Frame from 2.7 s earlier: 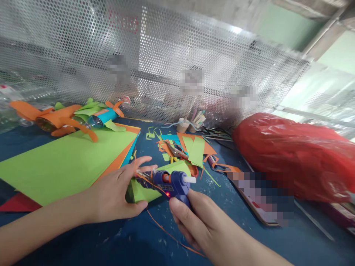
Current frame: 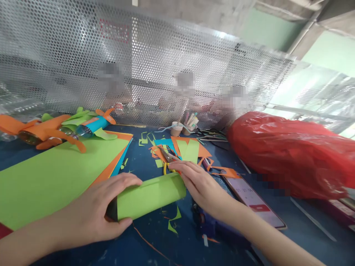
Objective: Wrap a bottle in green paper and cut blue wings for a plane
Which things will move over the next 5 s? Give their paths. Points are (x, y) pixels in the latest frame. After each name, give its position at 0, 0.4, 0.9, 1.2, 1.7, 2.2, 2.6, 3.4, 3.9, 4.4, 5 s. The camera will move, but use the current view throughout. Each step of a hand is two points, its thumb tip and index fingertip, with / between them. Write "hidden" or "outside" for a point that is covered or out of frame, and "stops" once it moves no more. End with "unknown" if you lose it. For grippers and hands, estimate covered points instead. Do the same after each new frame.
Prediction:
plastic bottle wrapped in green paper: (150, 197) (150, 198) (150, 198) (150, 199) (150, 200) (151, 199) (151, 199) (153, 202) (153, 202) (154, 200) (158, 194)
left hand: (125, 212)/(142, 184) (125, 214)/(144, 185) (125, 213)/(144, 186) (125, 213)/(144, 189) (123, 215)/(143, 192) (123, 214)/(145, 192) (124, 213)/(144, 188) (131, 220)/(132, 206) (129, 218)/(126, 204) (129, 217)/(126, 205) (130, 199)/(133, 173)
right hand: (183, 174)/(167, 169) (186, 180)/(169, 178) (185, 185)/(168, 184) (182, 189)/(167, 186) (175, 197)/(157, 190) (185, 191)/(174, 188) (192, 180)/(179, 176) (163, 209)/(150, 193) (162, 210)/(150, 194) (183, 191)/(171, 191) (184, 193)/(180, 158)

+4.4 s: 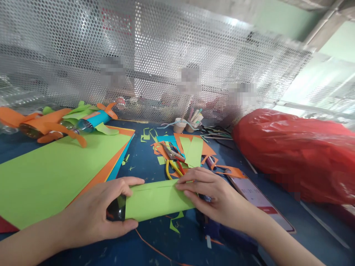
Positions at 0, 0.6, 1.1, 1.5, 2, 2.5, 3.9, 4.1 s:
plastic bottle wrapped in green paper: (156, 199) (161, 193) (170, 159) (170, 167) (168, 172) (159, 165) (169, 159) (171, 160)
left hand: (130, 215)/(126, 203) (131, 197)/(134, 170) (123, 122)/(140, 127) (162, 146)/(173, 152) (165, 153)/(169, 152) (155, 141)/(165, 153) (175, 176)/(149, 136) (173, 170)/(158, 140)
right hand: (187, 191)/(174, 191) (188, 193)/(184, 156) (194, 164)/(184, 160) (186, 171)/(167, 176) (184, 203)/(167, 186) (174, 220)/(175, 165) (185, 184)/(171, 170) (181, 194)/(170, 171)

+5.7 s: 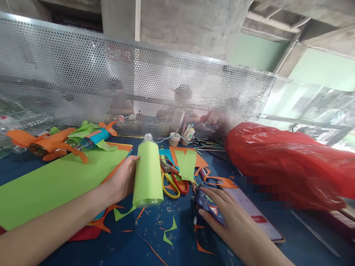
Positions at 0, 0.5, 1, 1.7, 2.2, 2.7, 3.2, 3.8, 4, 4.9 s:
plastic bottle wrapped in green paper: (148, 172) (145, 175) (143, 164) (140, 159) stops
long blue paper strip: hidden hidden hidden hidden hidden (185, 172) (188, 174) (188, 174) (183, 176) (145, 192)
left hand: (143, 157)/(153, 162) (142, 160)/(152, 168) (143, 153)/(142, 151) (139, 152)/(139, 147) (152, 222)/(162, 213) (151, 207)/(154, 211) (151, 212)/(155, 217) (152, 213)/(158, 217) (151, 213)/(157, 217) (145, 177)/(150, 176)
right hand: (202, 208)/(198, 190) (150, 196)/(150, 178) (157, 190)/(157, 177) (185, 177)/(180, 172) (188, 171)/(184, 173) (186, 169)/(186, 167) (173, 164)/(172, 160) (175, 161)/(175, 157) (175, 157)/(176, 153) (152, 221)/(147, 215)

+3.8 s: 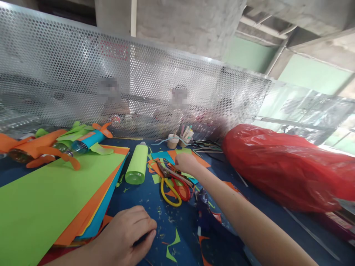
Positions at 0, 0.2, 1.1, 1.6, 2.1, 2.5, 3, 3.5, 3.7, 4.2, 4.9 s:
long blue paper strip: (190, 179) (185, 182) (145, 204) (151, 244) (158, 252) (174, 253) (166, 254) (166, 251) (167, 262) stops
beige marker pen: (176, 175) (176, 175) (176, 175) (176, 175) (176, 175) (176, 175) (180, 179) (182, 171) (169, 183) (178, 244) (185, 231)
left hand: (154, 228)/(160, 233) (153, 229)/(160, 233) (145, 187)/(150, 184) (153, 205)/(150, 186) (152, 213)/(156, 206) (156, 215)/(162, 205) (151, 213)/(163, 212) (149, 222)/(158, 212) (147, 211)/(151, 188) outside/(162, 255) (156, 236)/(153, 213)
right hand: (174, 165)/(175, 160) (175, 160)/(175, 156) (154, 240)/(148, 232) outside (222, 236)/(210, 215) (224, 226)/(212, 209) (185, 183)/(185, 178) (190, 170)/(188, 170) (185, 179)/(177, 178) (156, 260)/(164, 239) (175, 215)/(172, 225)

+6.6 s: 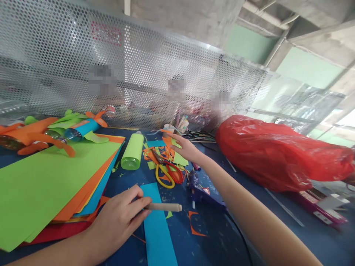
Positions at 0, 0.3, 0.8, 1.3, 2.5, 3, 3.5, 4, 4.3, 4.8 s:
beige marker pen: (161, 207) (161, 207) (169, 200) (170, 192) (164, 203) (163, 204) (165, 200) (170, 198) (173, 198) (177, 200)
orange paper scrap with cutouts: (168, 142) (168, 148) stops
left hand: (146, 206)/(151, 205) (147, 206)/(152, 204) (151, 214)/(150, 199) outside/(159, 232) outside/(163, 239) (144, 264)/(163, 238) outside/(162, 238) outside/(163, 238) outside/(163, 239) outside/(162, 240)
right hand: (171, 145)/(166, 136) (169, 153)/(167, 152) (163, 189)/(164, 195) (160, 185)/(166, 189) (155, 197)/(163, 201) (153, 199)/(162, 202) (156, 194)/(164, 199) (162, 193)/(168, 196) (166, 193)/(172, 196) (170, 196)/(175, 199)

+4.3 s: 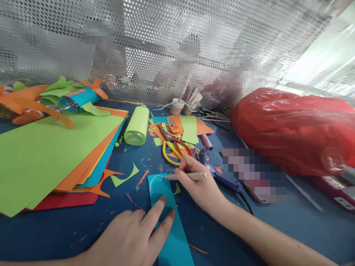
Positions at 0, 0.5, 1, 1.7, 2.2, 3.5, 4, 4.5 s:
long blue paper strip: (172, 222) (172, 222) (172, 222) (172, 222) (172, 222) (157, 189) (161, 210) (167, 214)
beige marker pen: (185, 177) (189, 179) (192, 177) (176, 186) (179, 180) (205, 157) (188, 164) (183, 164)
left hand: (168, 257)/(171, 214) (167, 259)/(171, 215) (165, 261)/(171, 214) (165, 258)/(171, 215) (164, 252)/(171, 214) (157, 185)/(149, 192) (162, 192)/(143, 207) (157, 230)/(168, 204)
right hand: (177, 171)/(183, 174) (181, 174)/(187, 178) (182, 168)/(190, 175) (166, 180)/(174, 184) (169, 170)/(177, 177) (184, 160)/(193, 151) (175, 170)/(177, 164) (177, 160)/(169, 162)

